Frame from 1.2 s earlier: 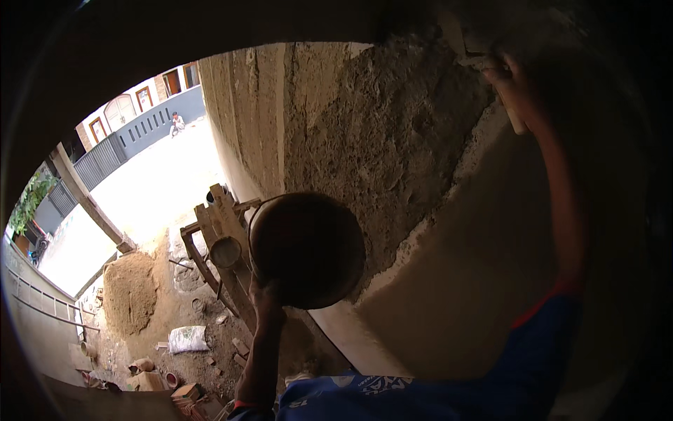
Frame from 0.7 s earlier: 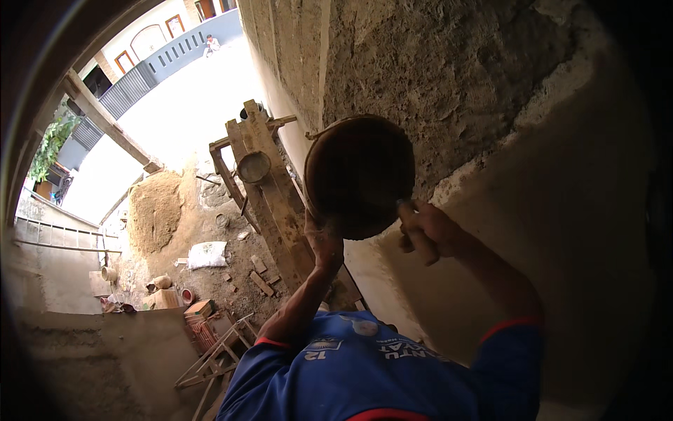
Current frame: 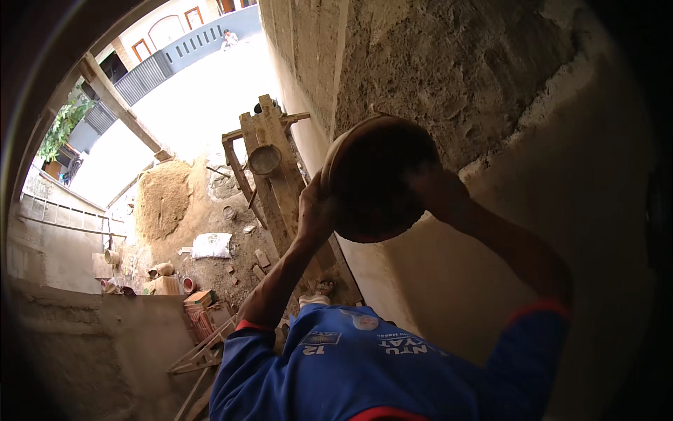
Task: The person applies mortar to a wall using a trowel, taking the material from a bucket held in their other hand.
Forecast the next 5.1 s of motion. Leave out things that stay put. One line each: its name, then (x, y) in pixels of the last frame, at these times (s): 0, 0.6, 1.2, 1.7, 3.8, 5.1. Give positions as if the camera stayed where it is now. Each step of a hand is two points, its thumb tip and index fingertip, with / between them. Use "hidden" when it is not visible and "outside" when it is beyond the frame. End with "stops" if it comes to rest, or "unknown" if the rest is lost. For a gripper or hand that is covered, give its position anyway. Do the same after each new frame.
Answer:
mortar-stained red bucket: (380, 179) (390, 183) (383, 184) (386, 183) (379, 207) (301, 225)
wooden-handled masonry trowel: hidden hidden (433, 194) hidden (464, 220) (404, 239)
left hand: (337, 194)/(337, 167) (348, 197)/(346, 171) (357, 208)/(340, 187) (355, 205)/(340, 175) (344, 223)/(334, 201) (281, 230)/(269, 214)
right hand: (419, 187)/(411, 176) (430, 233)/(425, 223) (438, 209)/(433, 194) (419, 205)/(416, 198) (484, 237)/(483, 213) (484, 266)/(480, 214)

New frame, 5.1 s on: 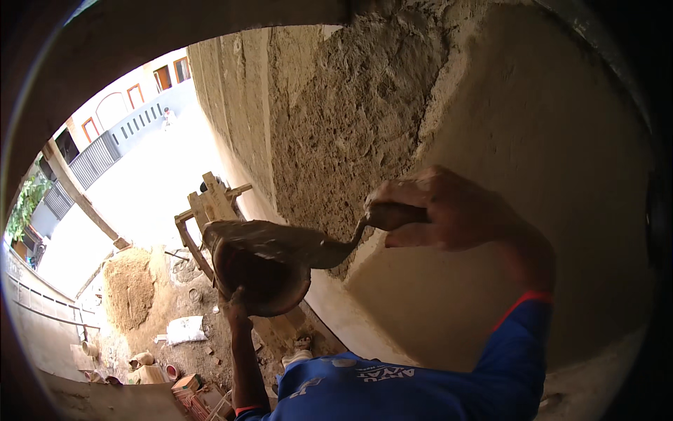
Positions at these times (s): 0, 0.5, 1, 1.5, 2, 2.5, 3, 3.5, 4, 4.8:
mortar-stained red bucket: (262, 278) (268, 268) (283, 266) (279, 257) (259, 261) (236, 309) (235, 314) (243, 319) (250, 304) (250, 304)
wooden-handled masonry trowel: (326, 248) (435, 45) (362, 252) (331, 280) (315, 249) (386, 154) (366, 218) (398, 170) (420, 99) (383, 34)
left hand: (245, 285)/(233, 273) (253, 293)/(250, 285) (275, 290)/(278, 289) (285, 277)/(279, 280) (254, 279)/(249, 280) (232, 323)/(230, 323) (229, 328)/(229, 327) (238, 332)/(239, 330) (244, 319)/(245, 317) (245, 318)/(246, 316)
right hand: (399, 250)/(382, 213) (461, 69)/(462, 57) (388, 275)/(385, 261) (346, 301)/(347, 286) (336, 265)/(338, 253) (386, 161)/(383, 157) (382, 230)/(385, 221) (414, 177)/(420, 167) (429, 103)/(435, 93) (428, 47)/(422, 30)

